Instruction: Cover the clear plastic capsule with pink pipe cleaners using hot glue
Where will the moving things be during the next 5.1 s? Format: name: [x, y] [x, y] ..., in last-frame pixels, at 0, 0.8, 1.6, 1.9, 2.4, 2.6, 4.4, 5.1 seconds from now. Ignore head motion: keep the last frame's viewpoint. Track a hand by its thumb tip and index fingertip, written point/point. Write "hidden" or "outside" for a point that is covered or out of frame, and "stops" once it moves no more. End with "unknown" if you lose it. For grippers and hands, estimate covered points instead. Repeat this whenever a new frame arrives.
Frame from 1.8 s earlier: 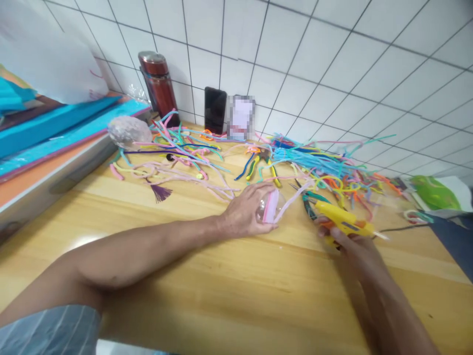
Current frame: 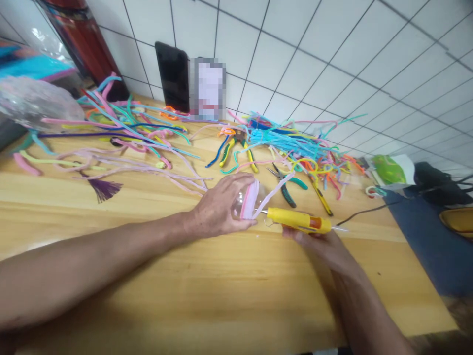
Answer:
clear plastic capsule with pink wrapping: [248, 201] [248, 201] [248, 201] [249, 201] [249, 201] [249, 201] hidden [253, 212]
yellow hot glue gun: [298, 221] [296, 220] [297, 220] [295, 219] [297, 217] [296, 219] [382, 229] [386, 244]
light pink pipe cleaner: [271, 194] [271, 195] [271, 195] [272, 195] [272, 195] [273, 195] [270, 205] [273, 196]
left hand: [253, 221]/[258, 181] [254, 221]/[258, 181] [253, 221]/[257, 181] [254, 221]/[258, 181] [254, 221]/[258, 181] [253, 221]/[258, 182] [251, 227]/[260, 192] [253, 228]/[263, 196]
right hand: [291, 232]/[282, 229] [289, 231]/[279, 228] [290, 231]/[279, 227] [289, 229]/[277, 226] [290, 228]/[279, 224] [289, 229]/[278, 228] [362, 234]/[369, 240] [255, 216]/[266, 214]

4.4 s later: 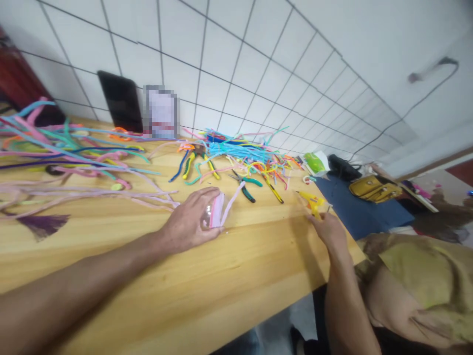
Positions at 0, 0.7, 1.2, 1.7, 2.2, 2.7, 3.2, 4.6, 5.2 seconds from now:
clear plastic capsule with pink wrapping: hidden [219, 211] [219, 210] [217, 209] [218, 209] [217, 207] [216, 207] [213, 202] [216, 206]
light pink pipe cleaner: [231, 202] [231, 194] [234, 195] [234, 196] [235, 196] [233, 195] [231, 191] hidden [226, 189]
left hand: [219, 225]/[221, 193] [220, 225]/[224, 196] [220, 221]/[224, 197] [218, 220]/[224, 197] [218, 220]/[224, 198] [219, 220]/[224, 198] [219, 216]/[224, 198] [223, 216]/[227, 200] [219, 217]/[222, 196]
right hand: [304, 211]/[309, 214] [218, 212]/[228, 209] [220, 210]/[226, 208] [221, 208]/[226, 206] [222, 206]/[227, 205] [221, 206]/[226, 204] [225, 205]/[231, 197] [190, 192]/[167, 171] [223, 221]/[218, 211]

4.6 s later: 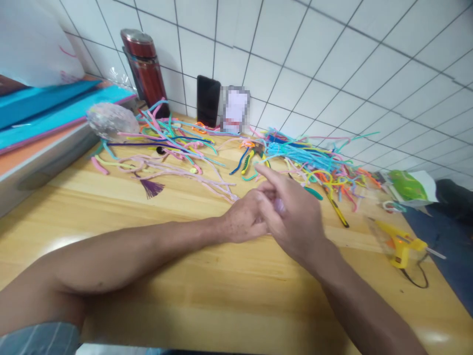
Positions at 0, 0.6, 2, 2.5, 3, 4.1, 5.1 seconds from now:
clear plastic capsule with pink wrapping: [278, 206] [275, 210] [275, 212] [275, 212] [275, 213] [277, 218] [277, 218]
light pink pipe cleaner: hidden [289, 195] [288, 195] [289, 197] [290, 198] [288, 206] [287, 205]
left hand: [282, 223]/[288, 207] [276, 223]/[284, 202] [275, 219]/[284, 199] [272, 222]/[284, 201] [275, 224]/[284, 202] [277, 231]/[287, 207] [278, 231]/[287, 208]
right hand: [260, 190]/[246, 166] [279, 228]/[279, 216] [278, 230]/[279, 212] [276, 232]/[284, 213] [277, 234]/[280, 215] [276, 235]/[287, 211] [276, 234]/[283, 208]

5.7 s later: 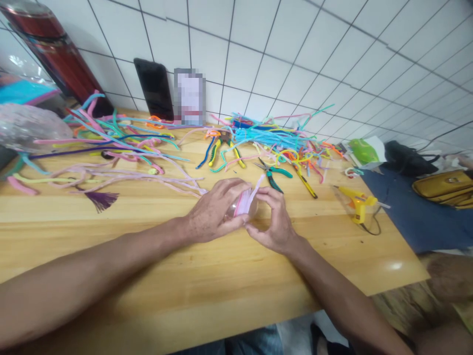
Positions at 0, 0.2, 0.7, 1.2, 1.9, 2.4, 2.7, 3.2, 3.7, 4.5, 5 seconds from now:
clear plastic capsule with pink wrapping: [245, 203] [245, 206] [243, 205] [244, 206] [241, 200] [241, 203] [242, 203] [242, 206] [246, 212] stops
light pink pipe cleaner: [256, 188] [258, 190] [256, 189] [255, 190] [251, 181] [251, 183] [251, 184] [254, 189] [262, 194] [263, 196] [261, 192]
left hand: [247, 217]/[254, 187] [244, 216]/[255, 194] [246, 217]/[252, 195] [247, 218]/[255, 194] [243, 209]/[249, 188] [244, 212]/[250, 188] [243, 213]/[249, 190] [246, 214]/[251, 192] [248, 222]/[255, 201] [249, 221]/[257, 201] [247, 220]/[259, 199]
right hand: [246, 220]/[256, 195] [247, 220]/[255, 195] [246, 220]/[250, 196] [247, 220]/[247, 198] [242, 223]/[249, 191] [239, 219]/[250, 192] [238, 220]/[248, 194] [256, 211]/[251, 195] [255, 202]/[257, 202] [253, 204]/[256, 206] [249, 204]/[256, 200]

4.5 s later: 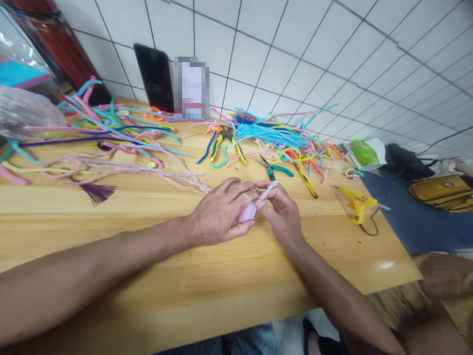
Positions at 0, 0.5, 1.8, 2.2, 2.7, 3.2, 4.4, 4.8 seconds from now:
yellow hot glue gun: [360, 202] [360, 202] [362, 203] [360, 193] [311, 202] [303, 200] [364, 205] [363, 204]
light pink pipe cleaner: [266, 193] [264, 189] [257, 195] [254, 193] [258, 195] stops
right hand: [256, 201]/[258, 204] [252, 201]/[259, 198] [357, 205]/[363, 209] [344, 193]/[344, 197] [300, 215]/[296, 212] [295, 208]/[291, 209] [348, 210]/[354, 217] [261, 199]/[265, 200]

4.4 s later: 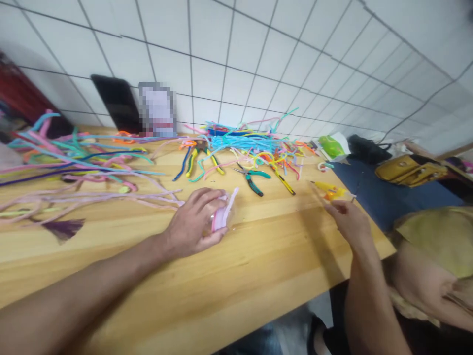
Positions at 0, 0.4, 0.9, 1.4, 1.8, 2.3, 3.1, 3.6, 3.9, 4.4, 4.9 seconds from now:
clear plastic capsule with pink wrapping: [220, 217] [221, 217] [223, 215] [220, 215] [215, 208] [215, 215] stops
light pink pipe cleaner: [231, 202] [234, 202] [232, 194] [229, 195] [226, 194] [225, 196] [227, 200] [226, 202] [224, 203] stops
left hand: [223, 225]/[228, 205] [224, 226]/[231, 204] [224, 226]/[229, 203] [224, 226]/[227, 200] [225, 220]/[221, 195] [218, 209]/[224, 199] [223, 223]/[227, 200] [223, 222]/[225, 201] [220, 217]/[224, 204] stops
right hand: [321, 200]/[327, 206] [232, 207]/[237, 207] [225, 198]/[234, 202] [221, 201]/[230, 200] [220, 200]/[226, 201] [218, 203]/[225, 204] [220, 204]/[227, 203] [219, 206]/[227, 203] [217, 206]/[223, 199] [221, 204]/[224, 202] [220, 203]/[225, 204]

